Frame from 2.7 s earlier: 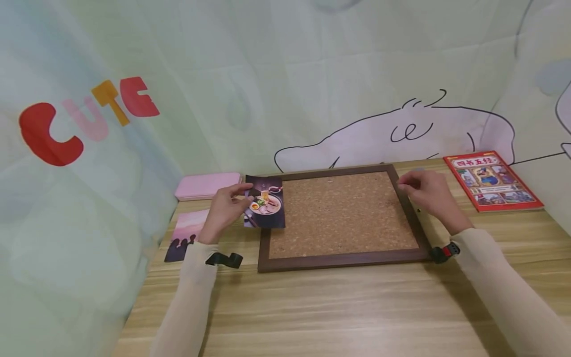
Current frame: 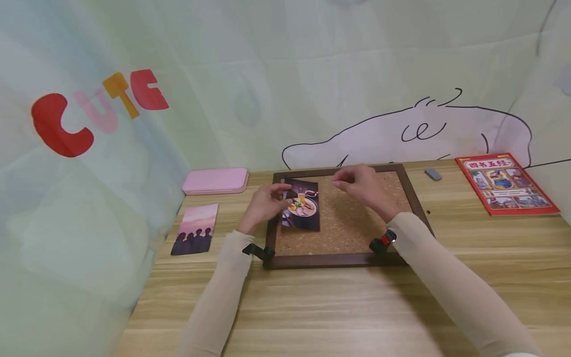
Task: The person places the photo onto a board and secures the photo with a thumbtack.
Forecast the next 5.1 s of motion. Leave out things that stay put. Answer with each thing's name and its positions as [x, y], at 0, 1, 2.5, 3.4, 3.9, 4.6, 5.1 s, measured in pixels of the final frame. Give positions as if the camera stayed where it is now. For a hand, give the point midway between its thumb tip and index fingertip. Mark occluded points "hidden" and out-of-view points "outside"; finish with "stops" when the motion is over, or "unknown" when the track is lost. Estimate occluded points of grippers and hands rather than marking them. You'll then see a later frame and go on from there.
small thumbtack: [334, 181] [322, 181] [304, 188] stops
right hand: [323, 182] [311, 181] [294, 189] stops

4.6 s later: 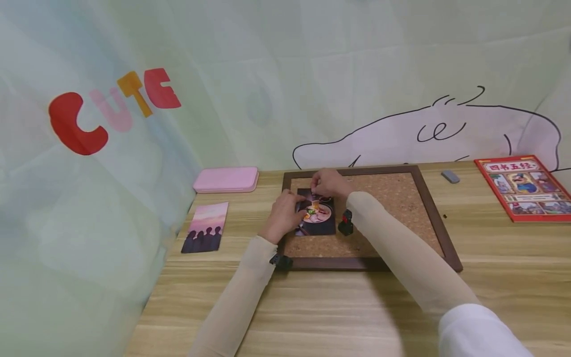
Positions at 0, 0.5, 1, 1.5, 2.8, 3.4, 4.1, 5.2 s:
pink sunset silhouette photo: [205, 227] [205, 227] [205, 227] [205, 227] [205, 227] [205, 227] [205, 227] [217, 223]
left hand: [295, 204] [295, 205] [295, 205] [295, 204] [253, 192] [228, 201] [209, 213] [206, 220]
right hand: [303, 191] [303, 192] [304, 193] [307, 189] [374, 187] [407, 191] [435, 207] [431, 215]

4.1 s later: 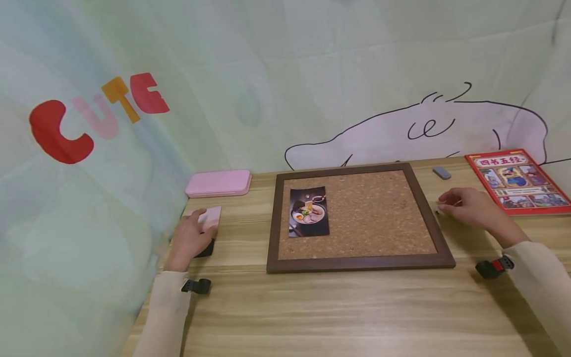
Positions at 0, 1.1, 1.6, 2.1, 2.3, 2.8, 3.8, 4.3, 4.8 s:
pink sunset silhouette photo: [206, 227] [206, 228] [207, 229] [212, 227] [215, 226] [224, 224] [257, 211] [289, 198] [315, 188]
small thumbtack: [436, 212] [436, 212] [434, 211] [437, 209] [440, 207] [442, 205] [437, 199] [434, 196] [430, 190]
left hand: [201, 218] [198, 225] [195, 225] [191, 221] [193, 220] [201, 214] [236, 202] [266, 194] [291, 186]
right hand: [427, 204] [424, 212] [422, 211] [426, 209] [429, 207] [430, 206] [424, 198] [422, 195] [416, 189]

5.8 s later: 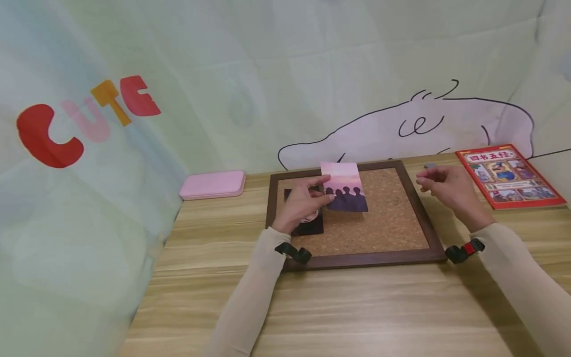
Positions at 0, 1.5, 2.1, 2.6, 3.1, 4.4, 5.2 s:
pink sunset silhouette photo: [344, 187] [383, 197] [384, 202] stops
small thumbtack: [418, 179] [410, 174] [407, 175] [392, 179] [382, 184] stops
left hand: [322, 187] [359, 196] [360, 203] [363, 205] stops
right hand: [404, 178] [397, 173] [394, 174] [379, 179] [372, 185] [367, 186] [366, 185]

